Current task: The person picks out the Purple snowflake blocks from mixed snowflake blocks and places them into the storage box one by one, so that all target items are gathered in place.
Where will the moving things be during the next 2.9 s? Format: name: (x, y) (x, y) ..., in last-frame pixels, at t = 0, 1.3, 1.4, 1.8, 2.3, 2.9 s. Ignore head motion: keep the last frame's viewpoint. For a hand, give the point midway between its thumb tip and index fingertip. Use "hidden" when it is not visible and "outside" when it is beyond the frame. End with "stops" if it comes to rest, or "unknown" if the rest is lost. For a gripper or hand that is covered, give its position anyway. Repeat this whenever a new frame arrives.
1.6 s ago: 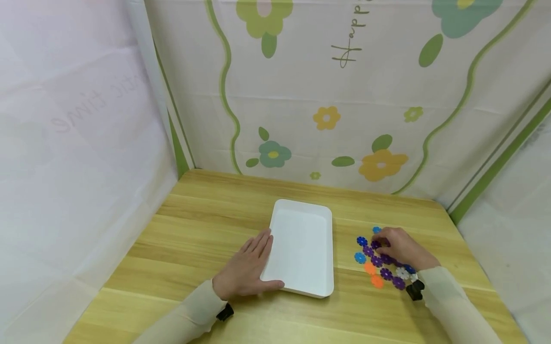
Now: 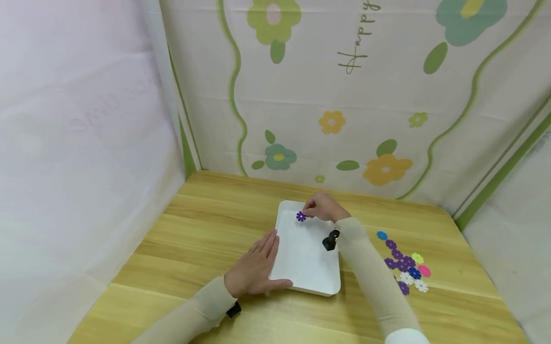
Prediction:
purple snowflake block: (300, 217) (287, 216) stops
right hand: (304, 215) (312, 217) (321, 220) (358, 237) (372, 254) (372, 257)

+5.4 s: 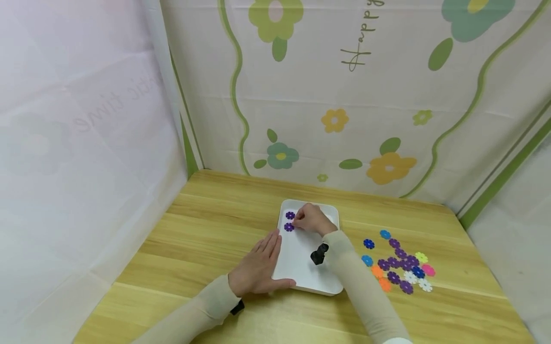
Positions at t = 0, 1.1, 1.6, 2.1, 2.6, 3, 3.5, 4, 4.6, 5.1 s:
purple snowflake block: (393, 262) (393, 262) (393, 262) (393, 261) (392, 258) (370, 244) (327, 235) (297, 237) (290, 238) (290, 240)
right hand: (294, 226) (375, 248) (393, 267) (394, 266) (394, 258) (373, 242) (330, 234) (299, 235) (293, 237) (295, 237)

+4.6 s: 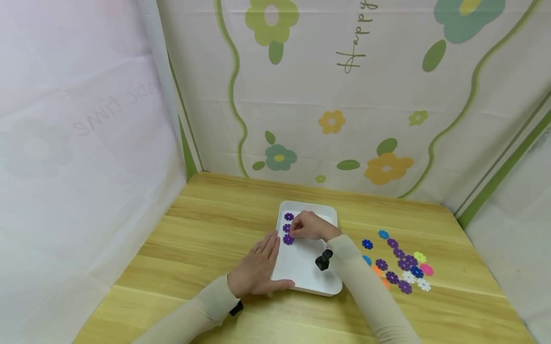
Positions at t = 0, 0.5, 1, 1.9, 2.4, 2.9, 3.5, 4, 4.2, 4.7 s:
purple snowflake block: (393, 244) (393, 244) (393, 244) (393, 244) (391, 243) (390, 243) (360, 237) (318, 241) (304, 245) (288, 252)
right hand: (291, 237) (293, 237) (331, 229) (397, 245) (394, 248) (396, 245) (367, 237) (324, 240) (309, 244) (291, 249)

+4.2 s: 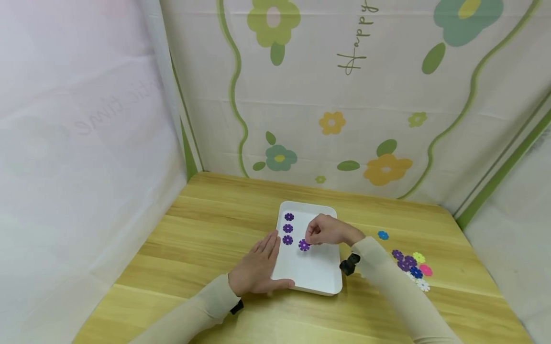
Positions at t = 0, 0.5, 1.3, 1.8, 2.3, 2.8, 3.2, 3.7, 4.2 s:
purple snowflake block: (304, 245) (288, 251) stops
purple snowflake block: (381, 264) (381, 264) (381, 264) (381, 264) (381, 264) (380, 264) (380, 261) (355, 255) (314, 265)
right hand: (309, 243) (291, 249) (310, 245) (359, 251) (382, 266) (380, 272) (381, 264) (359, 255) (318, 264)

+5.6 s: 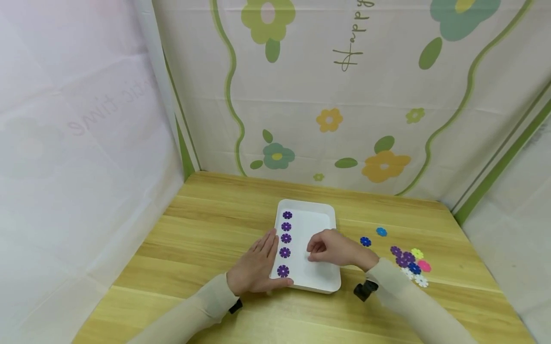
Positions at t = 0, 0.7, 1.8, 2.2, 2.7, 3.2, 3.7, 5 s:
purple snowflake block: (402, 284) (402, 284) (402, 283) (402, 281) (391, 267) (349, 230) (317, 215) (313, 219)
right hand: (310, 260) (382, 270) (403, 288) (405, 288) (391, 271) (350, 230) (318, 216) (352, 217)

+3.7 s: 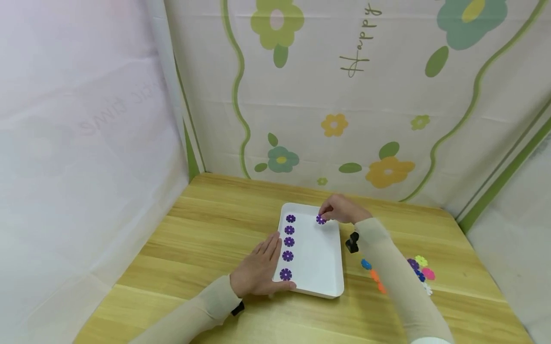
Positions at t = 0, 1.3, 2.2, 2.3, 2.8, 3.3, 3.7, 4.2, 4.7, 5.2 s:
purple snowflake block: (411, 262) (411, 262) (411, 262) (411, 262) (411, 261) (392, 244) (355, 230) (322, 226) (318, 232) (317, 233)
right hand: (322, 220) (356, 222) (417, 263) (415, 264) (413, 265) (395, 245) (358, 230) (325, 226) (317, 231) (324, 229)

